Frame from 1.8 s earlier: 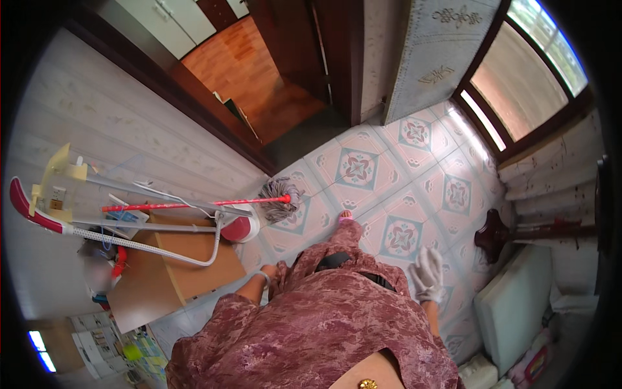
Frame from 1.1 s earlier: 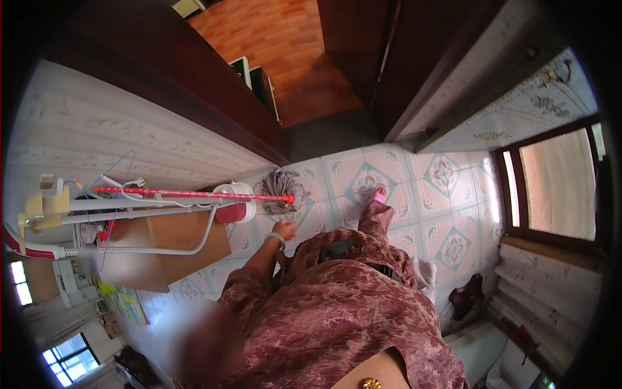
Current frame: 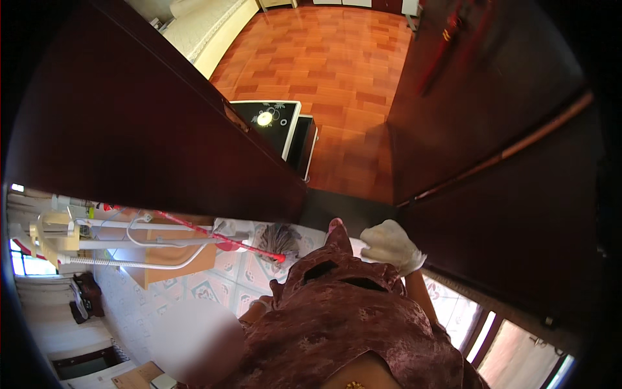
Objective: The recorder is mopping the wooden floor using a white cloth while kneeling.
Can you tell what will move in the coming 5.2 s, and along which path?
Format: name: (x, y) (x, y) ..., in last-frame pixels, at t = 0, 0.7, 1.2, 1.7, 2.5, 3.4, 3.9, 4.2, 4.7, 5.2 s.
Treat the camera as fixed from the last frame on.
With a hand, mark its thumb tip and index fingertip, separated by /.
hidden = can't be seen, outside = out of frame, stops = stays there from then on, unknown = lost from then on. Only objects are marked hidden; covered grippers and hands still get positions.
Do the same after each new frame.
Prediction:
white cloth: (391, 245) (397, 166) (391, 114) (396, 98) (363, 56) (396, 50) (392, 52) (392, 50) (419, 82) (405, 42)
left hand: (286, 280)/(288, 283) (332, 210)/(330, 214) (339, 177)/(335, 178) (346, 122)/(341, 125) (326, 73)/(323, 83) (345, 23)/(343, 32) (358, 9)/(356, 15) (376, 9)/(374, 14) (392, 18)/(392, 24) (400, 17)/(399, 25)
right hand: (392, 238)/(392, 238) (389, 167)/(391, 166) (382, 114)/(379, 105) (384, 102)/(386, 106) (357, 58)/(359, 58) (400, 40)/(406, 57) (400, 51)/(396, 54) (385, 41)/(390, 51) (400, 73)/(402, 78) (407, 39)/(402, 43)

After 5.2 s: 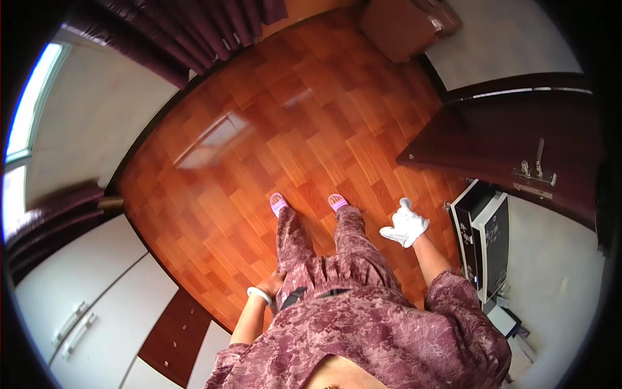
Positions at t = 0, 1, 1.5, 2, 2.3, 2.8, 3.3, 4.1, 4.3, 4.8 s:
white cloth: (405, 225) (381, 198) (367, 167) (358, 145) (357, 147) (360, 151) (354, 158) (357, 152) (357, 149) (371, 146)
left hand: (295, 286)/(292, 273) (356, 286)/(354, 284) (325, 253)/(324, 254) (299, 180)/(298, 171) (293, 171)/(293, 163) (291, 170)/(291, 162) (290, 172)/(290, 163) (293, 166)/(294, 160) (291, 167)/(292, 162) (283, 172)/(280, 170)
right hand: (394, 228)/(403, 227) (385, 185)/(378, 181) (361, 161)/(359, 150) (362, 157)/(358, 150) (342, 166)/(345, 154) (341, 168)/(342, 158) (342, 174)/(341, 172) (350, 145)/(353, 143) (344, 151)/(346, 149) (375, 143)/(382, 141)

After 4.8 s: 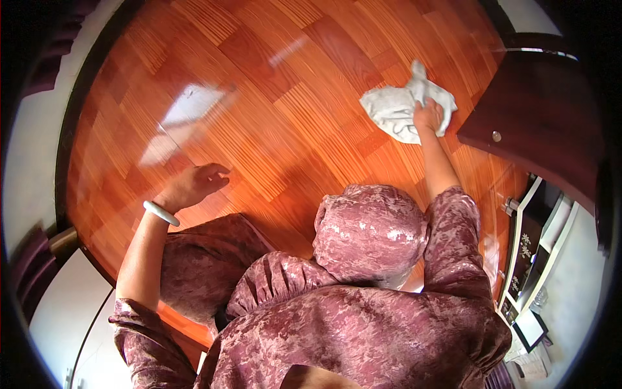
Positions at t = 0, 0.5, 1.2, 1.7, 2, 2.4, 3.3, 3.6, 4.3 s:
white cloth: (407, 107) (354, 121) (357, 94) (334, 105) (360, 35) (247, 79) (259, 93) (256, 97) (260, 101)
left hand: (223, 182)/(224, 173) (254, 151)/(210, 132) unknown
right hand: (414, 100)/(426, 99) (323, 158)/(324, 131) (343, 102)/(346, 76) (328, 129)/(318, 102) (322, 34)/(341, 15) (221, 97)/(213, 72) (243, 116)/(233, 92) (240, 120)/(232, 97) (259, 144)/(246, 123)

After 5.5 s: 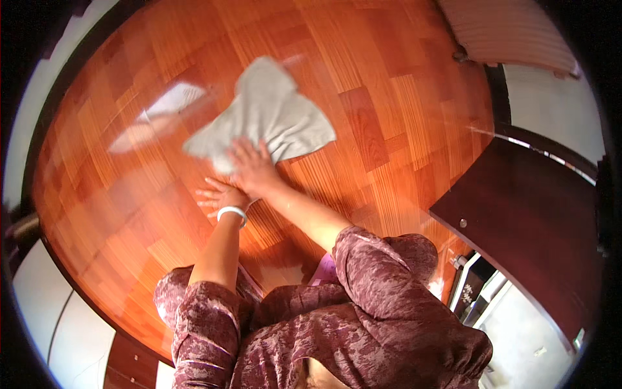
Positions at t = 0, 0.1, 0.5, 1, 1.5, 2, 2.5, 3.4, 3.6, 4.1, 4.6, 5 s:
white cloth: (261, 119) (280, 125) (371, 150) (362, 99) (318, 65) (269, 75) (261, 87) (265, 91) (260, 119) (262, 121) (263, 80) (286, 121)
left hand: (241, 188)/(201, 184) (258, 189)/(211, 179) (275, 190)/(218, 175) (278, 190)/(221, 174) (285, 190)/(227, 173) (284, 191)/(226, 175) (285, 191)/(226, 174) (285, 189)/(227, 172) (279, 193)/(221, 178) unknown
right hand: (232, 174)/(228, 148) (255, 165)/(245, 146) (340, 166)/(355, 150) (324, 106)/(339, 88) (281, 72)/(292, 50) (237, 96)/(235, 71) (236, 111)/(234, 86) (237, 114)/(236, 89) (249, 160)/(240, 135) (255, 170)/(244, 148) (244, 108)/(243, 85) (281, 147)/(276, 134)

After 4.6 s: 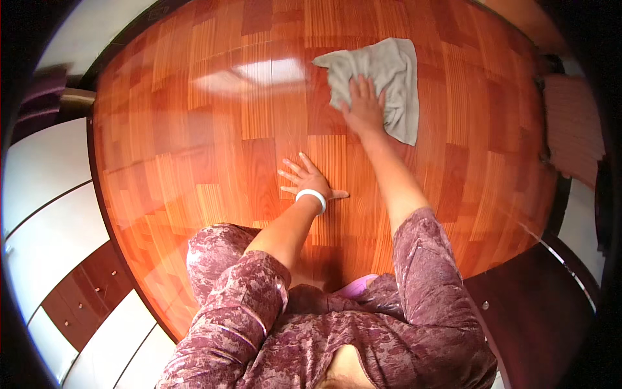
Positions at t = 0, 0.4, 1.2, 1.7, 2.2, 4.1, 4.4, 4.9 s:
white cloth: (375, 86) (383, 134) (334, 106) (315, 107) (312, 106) (193, 99) (200, 130) (401, 97)
right hand: (346, 102)/(354, 80) (368, 156)/(367, 142) (403, 87)/(362, 65) (373, 137)/(385, 128) (411, 144)/(429, 136) (412, 150)/(429, 141) (408, 150)/(425, 142) (401, 154)/(420, 149)

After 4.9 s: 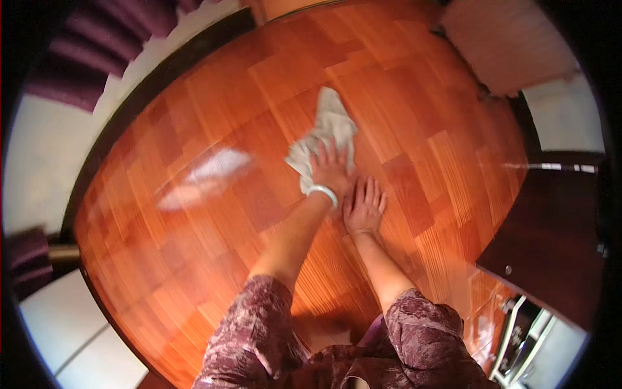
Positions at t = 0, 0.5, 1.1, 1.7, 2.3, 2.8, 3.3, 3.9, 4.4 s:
white cloth: (324, 143) (357, 156) (355, 137) (446, 201) (426, 163) (423, 159) (371, 117) (475, 241) (441, 246)
left hand: (354, 166)/(342, 143) (290, 177)/(268, 168) (298, 184)/(269, 175) (298, 182)/(268, 173) (295, 185)/(266, 176) (295, 186)/(267, 177) (293, 185)/(264, 176) (291, 181)/(262, 172) (291, 176)/(263, 168)
right hand: (353, 198)/(369, 180) (348, 197)/(364, 183) (322, 158)/(336, 136) (425, 204)/(435, 192) (404, 181)/(409, 171) (405, 174)/(411, 164) (352, 139)/(354, 133) (457, 241)/(470, 236) (411, 261)/(420, 247)

